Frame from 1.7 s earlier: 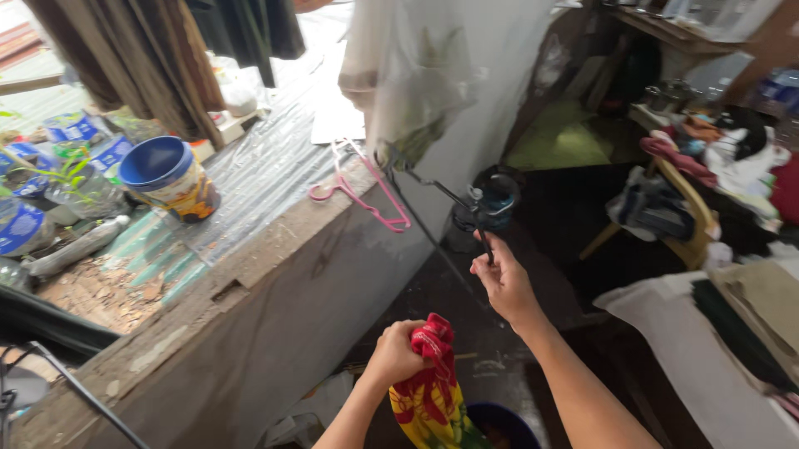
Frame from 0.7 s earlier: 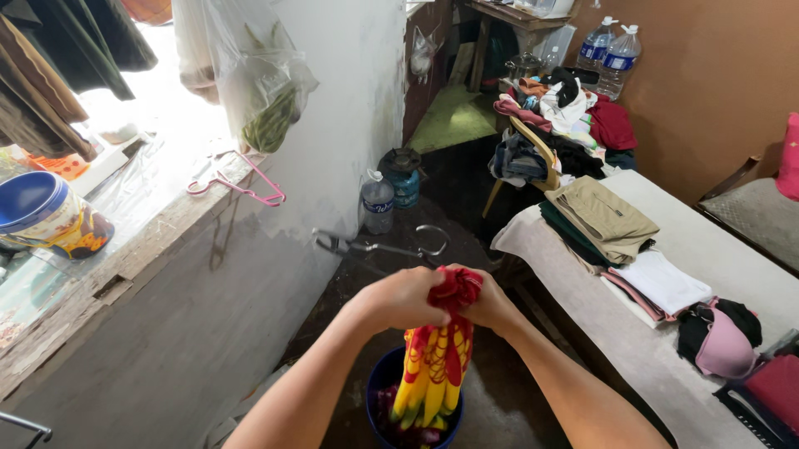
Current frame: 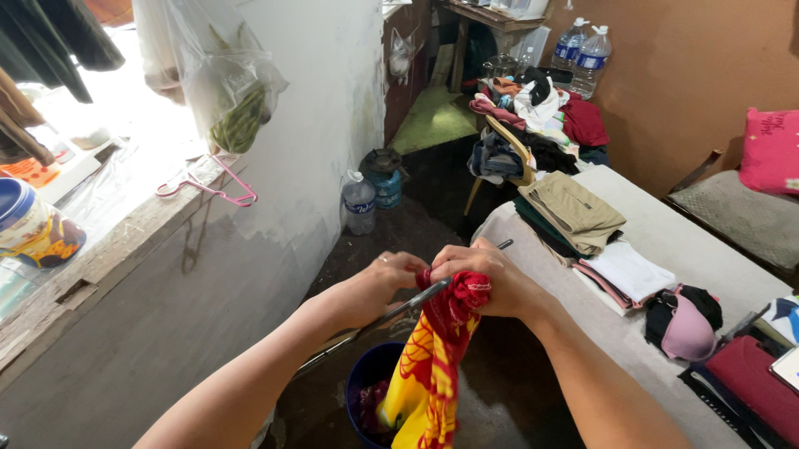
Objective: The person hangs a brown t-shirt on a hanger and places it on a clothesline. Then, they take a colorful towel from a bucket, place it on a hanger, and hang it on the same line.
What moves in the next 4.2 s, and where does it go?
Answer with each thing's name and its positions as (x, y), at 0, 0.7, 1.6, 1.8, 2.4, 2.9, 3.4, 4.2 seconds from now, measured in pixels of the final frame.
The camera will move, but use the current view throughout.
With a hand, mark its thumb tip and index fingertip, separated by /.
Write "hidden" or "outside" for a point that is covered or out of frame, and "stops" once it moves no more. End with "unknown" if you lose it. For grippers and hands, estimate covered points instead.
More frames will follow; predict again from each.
yellow and red floral towel: (433, 362) (414, 342) (437, 338) (434, 339) (456, 349) (436, 346) (387, 350) (350, 396)
dark gray plastic hanger: (415, 299) (414, 296) (419, 300) (418, 299) (426, 316) (420, 306) (398, 331) (360, 358)
left hand: (414, 317)/(436, 286) (401, 250)/(402, 257) (414, 264)/(415, 257) (447, 253)/(453, 234) (409, 301)/(423, 275) (401, 292)/(412, 279) (294, 290)/(301, 269) (361, 400)/(408, 316)
right hand: (443, 300)/(435, 287) (447, 326)/(432, 248) (440, 324)/(435, 247) (443, 312)/(444, 277) (449, 308)/(446, 291) (442, 302)/(440, 279) (439, 323)/(430, 297) (372, 352)/(386, 330)

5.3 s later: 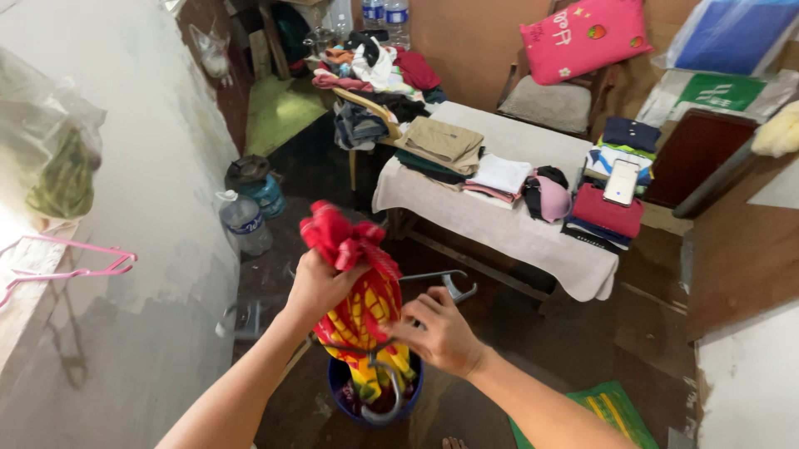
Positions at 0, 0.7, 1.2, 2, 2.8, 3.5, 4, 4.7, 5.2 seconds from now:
yellow and red floral towel: (358, 306) (343, 253) (362, 307) (360, 332) (359, 322) (344, 287) (359, 330) (375, 324) (387, 330)
dark gray plastic hanger: (375, 337) (337, 342) (373, 309) (350, 316) (348, 310) (331, 278) (334, 266) (343, 257) (356, 271)
left hand: (367, 265)/(357, 249) (364, 184)/(323, 176) (289, 246)/(283, 250) (342, 338)/(346, 258) (346, 270)/(353, 253) (272, 226)/(302, 221) (311, 319)/(306, 311) (341, 307)/(332, 318) (366, 325)/(361, 322)
right hand: (398, 341)/(381, 327) (335, 385)/(324, 355) (416, 282)/(417, 277) (349, 286)/(373, 286) (353, 276)/(380, 273) (369, 239)/(390, 232) (335, 259)/(334, 258) (341, 249)/(342, 251) (354, 258)/(365, 263)

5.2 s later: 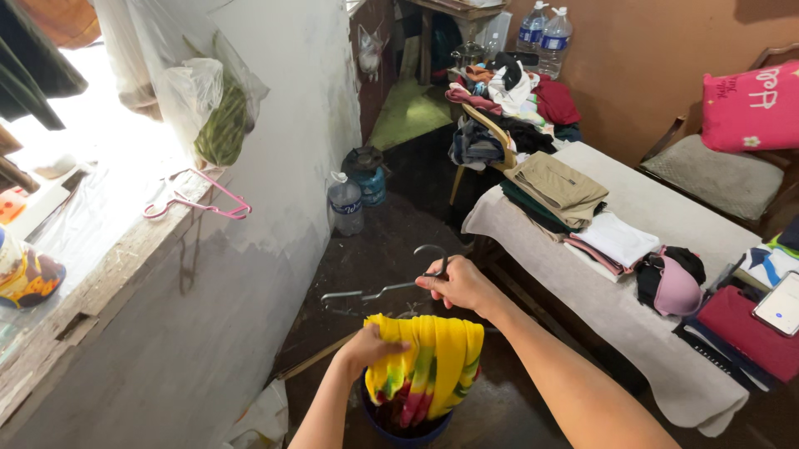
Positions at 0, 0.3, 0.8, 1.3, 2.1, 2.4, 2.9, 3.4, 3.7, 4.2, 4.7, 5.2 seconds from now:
yellow and red floral towel: (424, 362) (420, 352) (410, 344) (412, 343) (426, 337) (418, 343) (412, 348) (413, 344) (409, 339) (411, 337) (412, 338) (407, 333)
dark gray plastic hanger: (416, 293) (417, 283) (422, 272) (423, 299) (428, 277) (429, 285) (425, 297) (438, 277) (420, 274) (419, 268) (413, 272) (414, 264)
left hand: (407, 346)/(405, 339) (392, 281)/(380, 298) (370, 359)/(353, 347) (389, 257)/(382, 266) (396, 304)/(388, 294) (393, 288)/(394, 284) (372, 298)/(370, 299) (340, 294)/(357, 314) (330, 287)/(324, 295) (347, 266)/(347, 269) (365, 281)/(370, 288) (403, 326)/(407, 323)
right hand: (418, 281)/(428, 289) (411, 301)/(418, 288) (427, 267)/(420, 270) (419, 298)/(415, 298) (433, 275)/(426, 275) (429, 284)/(423, 282) (429, 301)/(426, 297) (440, 270)/(440, 271) (414, 265)/(415, 273) (409, 251)/(412, 267) (391, 257)/(396, 265) (395, 243)/(398, 253)

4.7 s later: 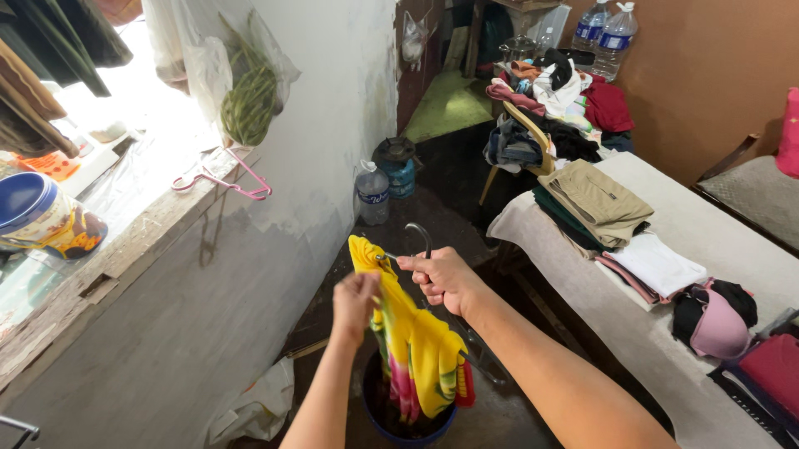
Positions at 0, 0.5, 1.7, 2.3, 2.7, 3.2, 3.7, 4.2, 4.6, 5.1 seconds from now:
yellow and red floral towel: (415, 343) (411, 337) (412, 340) (416, 361) (405, 357) (411, 347) (421, 349) (421, 354) (415, 328) (447, 349)
dark gray plastic hanger: (422, 277) (425, 268) (455, 274) (439, 289) (422, 297) (408, 280) (404, 278) (416, 278) (428, 263) (430, 262)
left hand: (376, 279)/(379, 286) (409, 328)/(413, 325) (363, 331)/(373, 293) (392, 383)/(389, 367) (390, 332)/(383, 324) (394, 325)/(390, 312) (425, 363)/(413, 359) (410, 328)/(404, 315) (463, 358)/(458, 340) (436, 331)/(433, 329)
right hand: (401, 259)/(406, 268) (407, 244)/(409, 256) (442, 225)/(449, 236) (426, 247)/(441, 256) (439, 227)/(421, 258) (415, 234)/(416, 257) (418, 230)/(414, 252) (415, 284)/(402, 274) (423, 261)/(428, 270) (425, 259)/(440, 272)

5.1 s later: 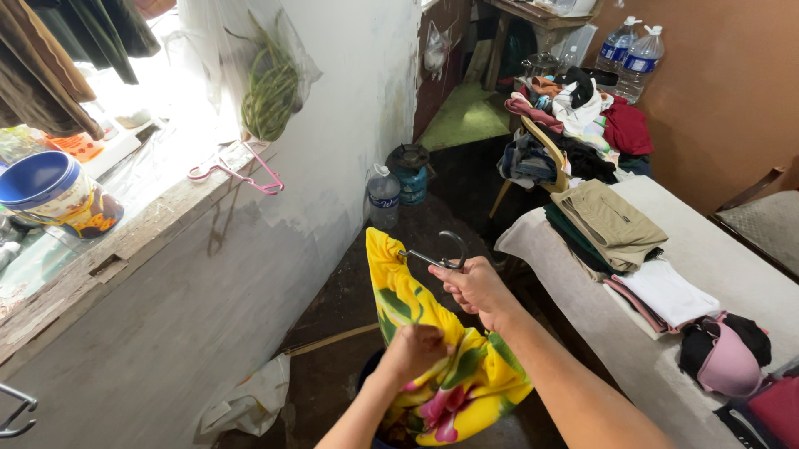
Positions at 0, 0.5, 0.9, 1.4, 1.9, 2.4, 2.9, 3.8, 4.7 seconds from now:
yellow and red floral towel: (447, 362) (435, 365) (424, 358) (431, 334) (430, 331) (435, 324) (414, 315) (424, 299) (443, 241)
dark gray plastic hanger: (437, 272) (417, 277) (421, 261) (429, 241) (437, 225) (424, 230) (433, 239) (453, 224) (494, 137)
left hand: (437, 342)/(434, 340) (447, 344)/(449, 315) (413, 311)/(424, 305) (384, 298)/(337, 256) (411, 384)/(375, 331) (486, 383)/(409, 365) (407, 336)/(395, 324) (423, 244)/(410, 226) (462, 383)/(387, 331)
right hand: (432, 269)/(445, 283) (418, 280)/(413, 280) (429, 277)/(434, 278) (441, 244)/(439, 246) (456, 229)/(451, 232) (432, 235)/(425, 237) (450, 251)/(442, 250) (417, 309)/(449, 233) (451, 198)/(469, 174)

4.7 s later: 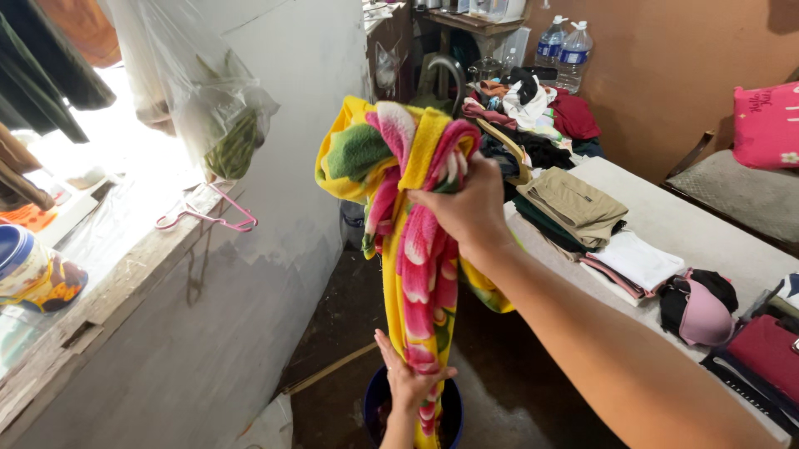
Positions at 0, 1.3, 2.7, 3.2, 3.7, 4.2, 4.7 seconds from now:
yellow and red floral towel: (412, 237) (343, 348) (333, 336) (239, 292) (45, 222) outside outside
dark gray plastic hanger: (437, 131) (439, 220) (284, 196) (188, 138) outside outside outside
left hand: (454, 372)/(374, 335) (159, 272)/(173, 247) (234, 234)/(257, 190) (99, 190)/(82, 131) outside outside outside
right hand: (408, 191)/(421, 168) (446, 222)/(454, 214) (297, 186)/(295, 150) (337, 166)/(312, 140) (96, 24)/(89, 28) outside outside

